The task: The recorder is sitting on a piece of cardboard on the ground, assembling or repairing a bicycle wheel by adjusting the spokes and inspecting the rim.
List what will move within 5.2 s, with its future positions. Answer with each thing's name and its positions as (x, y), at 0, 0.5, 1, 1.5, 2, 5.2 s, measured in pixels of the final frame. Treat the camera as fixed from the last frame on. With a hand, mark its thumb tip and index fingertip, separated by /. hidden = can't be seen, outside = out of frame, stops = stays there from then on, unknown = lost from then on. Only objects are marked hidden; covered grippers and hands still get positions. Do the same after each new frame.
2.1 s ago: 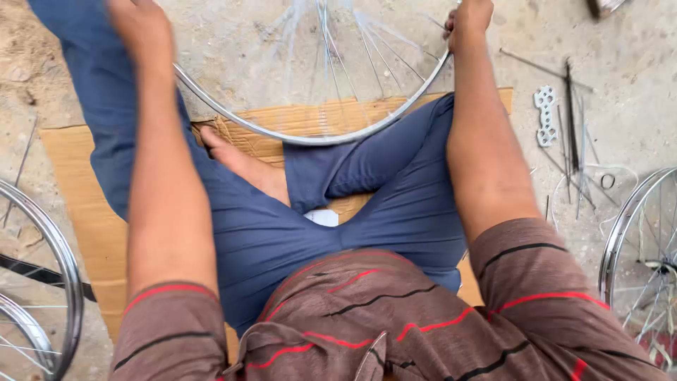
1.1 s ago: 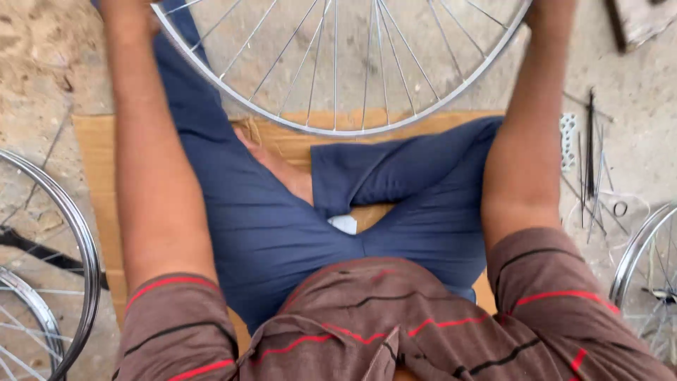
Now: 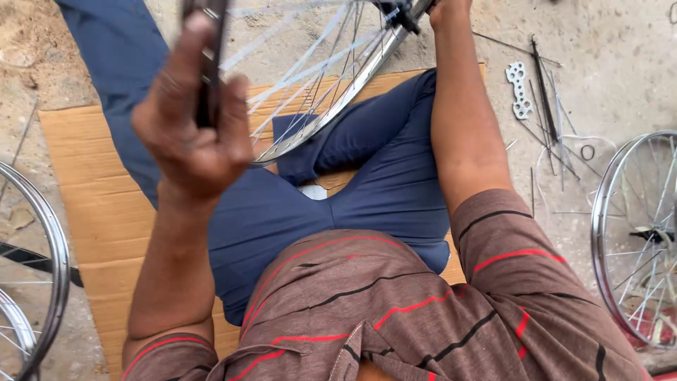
chrome spoked bicycle wheel: (307, 58) (446, 64) (387, 53) (368, 79) (366, 78) (320, 92)
round metal spoke key: hidden hidden (472, 21) (448, 60) (450, 54) hidden
left hand: (239, 74)/(196, 25) (421, 163)/(437, 155) (336, 92)/(319, 86) (322, 131)/(290, 142) (315, 150)/(295, 151) (306, 127)/(289, 113)
right hand: outside outside (484, 5)/(474, 17) (442, 48)/(431, 57) (428, 45)/(438, 44) unknown

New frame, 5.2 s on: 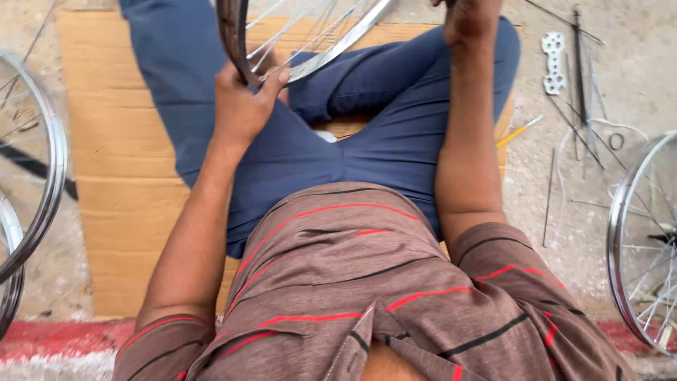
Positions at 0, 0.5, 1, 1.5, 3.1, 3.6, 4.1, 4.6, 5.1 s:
chrome spoked bicycle wheel: (301, 26) (311, 50) (303, 48) (328, 51) (282, 62) (318, 46) outside (289, 16) (274, 49)
round metal spoke key: hidden hidden hidden (492, 1) hidden hidden hidden (276, 156) (315, 16)
left hand: (283, 66)/(265, 48) (284, 56)/(263, 51) (264, 34)/(242, 46) (310, 36)/(276, 5) (171, 37)/(188, 21) (207, 37)/outside outside outside outside

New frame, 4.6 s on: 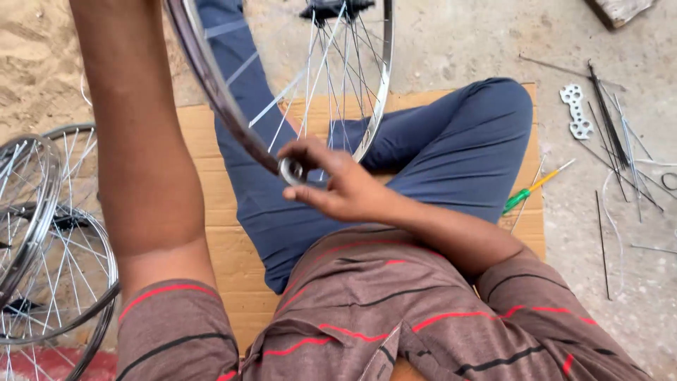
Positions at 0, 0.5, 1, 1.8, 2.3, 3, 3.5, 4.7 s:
chrome spoked bicycle wheel: (301, 58) (289, 83) (298, 102) (309, 28) (318, 6) (355, 34) (349, 39) (340, 17)
round metal spoke key: (293, 170) (319, 51) (307, 51) (284, 50) (327, 49) (326, 63) (326, 71) (338, 72)
left hand: (159, 0)/(164, 21) outside/(176, 26) (183, 60)/(198, 21) (250, 121)/(198, 54) (310, 122)/(277, 80) (313, 171)/(290, 120) (316, 168)/(227, 89) (296, 132)/(263, 88)
right hand: (291, 192)/(288, 149) (296, 84)/(307, 35) (258, 42)/(263, 31) (297, 73)/(270, 24) (334, 70)/(315, 16) (286, 138)/(294, 101) (297, 93)/(307, 54) (325, 102)/(333, 59)

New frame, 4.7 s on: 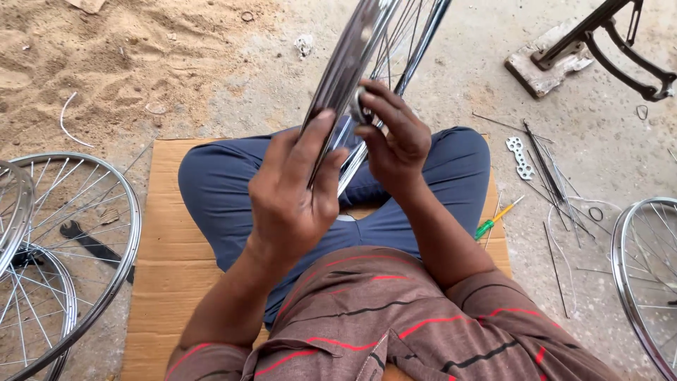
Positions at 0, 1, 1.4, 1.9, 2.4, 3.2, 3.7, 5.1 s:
chrome spoked bicycle wheel: (370, 64) (387, 54) (377, 59) (392, 88) (338, 108) (358, 82) (343, 79) (362, 83)
round metal spoke key: (360, 105) (368, 97) (373, 93) (411, 97) hidden hidden hidden (379, 95)
left hand: (336, 148)/(320, 111) (363, 131)/(353, 92) (357, 124)/(347, 79) (376, 143)/(309, 78) (328, 129)/(312, 88) (343, 139)/(333, 97) (337, 127)/(325, 85) (360, 142)/(350, 104)
right hand: (347, 129)/(357, 95) (338, 86)/(354, 58) (369, 102)/(390, 74) (350, 90)/(378, 61) unknown

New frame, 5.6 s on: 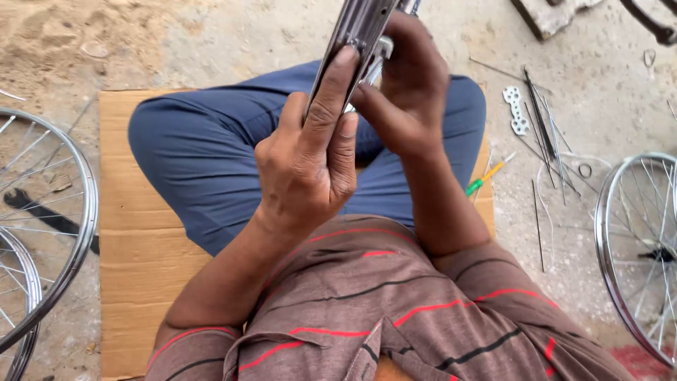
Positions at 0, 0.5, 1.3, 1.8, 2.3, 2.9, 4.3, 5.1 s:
chrome spoked bicycle wheel: (362, 40) (404, 45) (395, 30) (406, 28) (404, 29) (377, 21) (385, 32) (398, 20)
round metal spoke key: (383, 50) hidden hidden hidden hidden (386, 74) (339, 58) hidden
left hand: (359, 114)/(351, 66) (381, 134)/(376, 88) (375, 119)/(362, 72) (382, 135)/(375, 82) (382, 131)/(372, 75) (356, 106)/(334, 65) (359, 125)/(309, 80) (361, 138)/(353, 89)
right hand: (346, 62)/(360, 31) (345, 70)/(364, 24) (417, 59)/(411, 20) (375, 69)/(409, 22) (427, 67)/(415, 20) (378, 72)/(396, 51) (321, 77)/(321, 35) (388, 55)/outside

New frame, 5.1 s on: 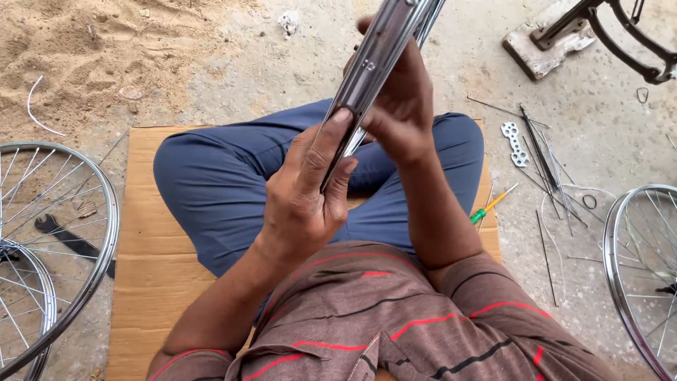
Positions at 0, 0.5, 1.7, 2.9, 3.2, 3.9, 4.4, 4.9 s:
chrome spoked bicycle wheel: (381, 61) (372, 57) (360, 74) (378, 72) (381, 74) (377, 73) (368, 59) (356, 63)
round metal spoke key: hidden hidden (366, 106) (383, 107) (376, 105) (360, 100) (348, 97) hidden
left hand: (354, 160)/(343, 117) (357, 157)/(336, 113) (347, 152)/(281, 96) (362, 155)/(304, 105) (366, 152)/(308, 98) (363, 142)/(306, 88) (337, 142)/(318, 100) (349, 133)/(323, 88)
right hand: (374, 89)/(363, 29) (387, 58)/(368, 27) (351, 125)/(366, 93) (392, 92)/(375, 74) (391, 96)/(373, 67) (364, 112)/(387, 57) (343, 93)/(326, 53) (318, 87)/(321, 65)

